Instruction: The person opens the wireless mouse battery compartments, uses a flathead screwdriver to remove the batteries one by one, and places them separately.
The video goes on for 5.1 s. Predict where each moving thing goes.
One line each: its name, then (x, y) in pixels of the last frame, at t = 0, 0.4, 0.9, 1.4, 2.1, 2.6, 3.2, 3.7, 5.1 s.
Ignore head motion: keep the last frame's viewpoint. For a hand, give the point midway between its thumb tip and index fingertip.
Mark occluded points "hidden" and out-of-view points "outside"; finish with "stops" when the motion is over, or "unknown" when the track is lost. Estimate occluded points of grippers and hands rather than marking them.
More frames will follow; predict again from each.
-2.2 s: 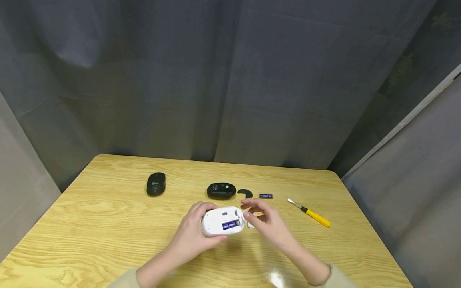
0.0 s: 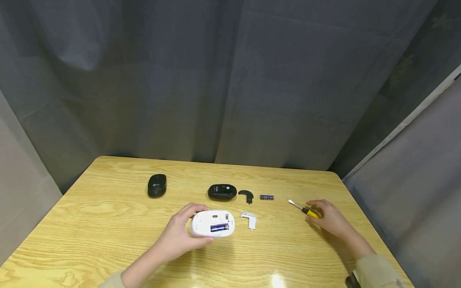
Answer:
yellow-handled flathead screwdriver: (310, 213) (310, 212) (311, 212) (312, 205) (307, 193) (302, 191) (287, 198) (274, 210) (260, 229)
right hand: (310, 209) (311, 212) (313, 212) (314, 205) (310, 194) (302, 191) (289, 198) (275, 210) (263, 228)

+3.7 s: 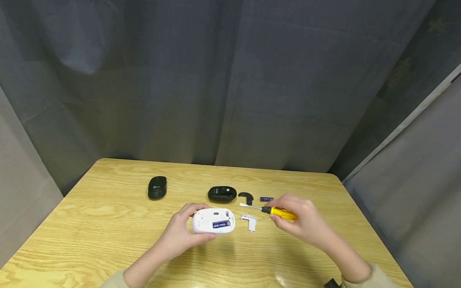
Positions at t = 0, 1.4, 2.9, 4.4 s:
yellow-handled flathead screwdriver: (272, 210) (259, 230) (263, 229) (260, 225)
right hand: (274, 211) (263, 229) (266, 228) (262, 224)

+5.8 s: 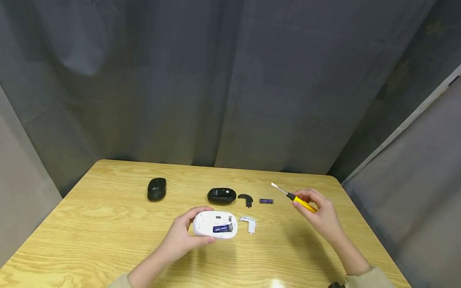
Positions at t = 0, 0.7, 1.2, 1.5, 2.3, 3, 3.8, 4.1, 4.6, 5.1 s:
white wireless mouse: (215, 225) (215, 225) (214, 224) (215, 225) (215, 226) (217, 225) (218, 222) (218, 222) (223, 223) (225, 224)
blue battery: (223, 229) (222, 228) (222, 228) (222, 230) (223, 232) (224, 230) (225, 226) (226, 226) (231, 228) (233, 229)
yellow-handled flathead screwdriver: (296, 199) (307, 201) (306, 209) (307, 214) (307, 220) stops
left hand: (221, 222) (220, 222) (220, 221) (221, 222) (221, 223) (222, 222) (224, 220) (224, 220) (229, 220) (231, 222)
right hand: (298, 199) (309, 199) (309, 208) (309, 213) (310, 215) (305, 199) (288, 195) (274, 205) (256, 218) (247, 224)

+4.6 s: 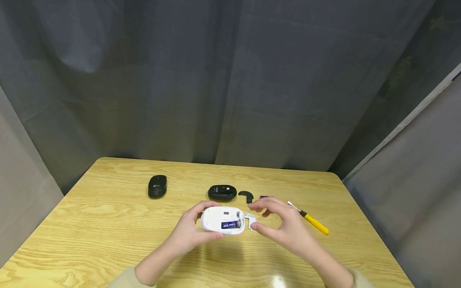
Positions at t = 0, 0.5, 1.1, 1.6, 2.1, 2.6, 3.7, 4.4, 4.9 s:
white wireless mouse: (223, 220) (225, 221) (225, 221) (225, 219) (222, 213) (218, 207) (223, 214) stops
blue battery: (231, 225) (233, 226) (233, 225) (238, 221) (252, 212) (265, 207) (273, 215) stops
left hand: (229, 218) (231, 220) (231, 220) (231, 217) (229, 211) (224, 206) (231, 212) (228, 214) (228, 214)
right hand: (256, 215) (247, 222) (246, 224) (252, 219) (266, 210) (278, 206) (284, 212) (283, 215) (281, 216)

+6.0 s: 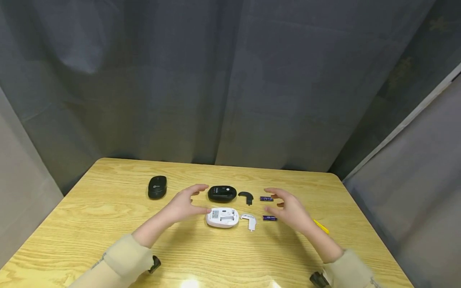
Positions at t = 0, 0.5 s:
left hand: (217, 196) (200, 183)
right hand: (270, 197) (253, 186)

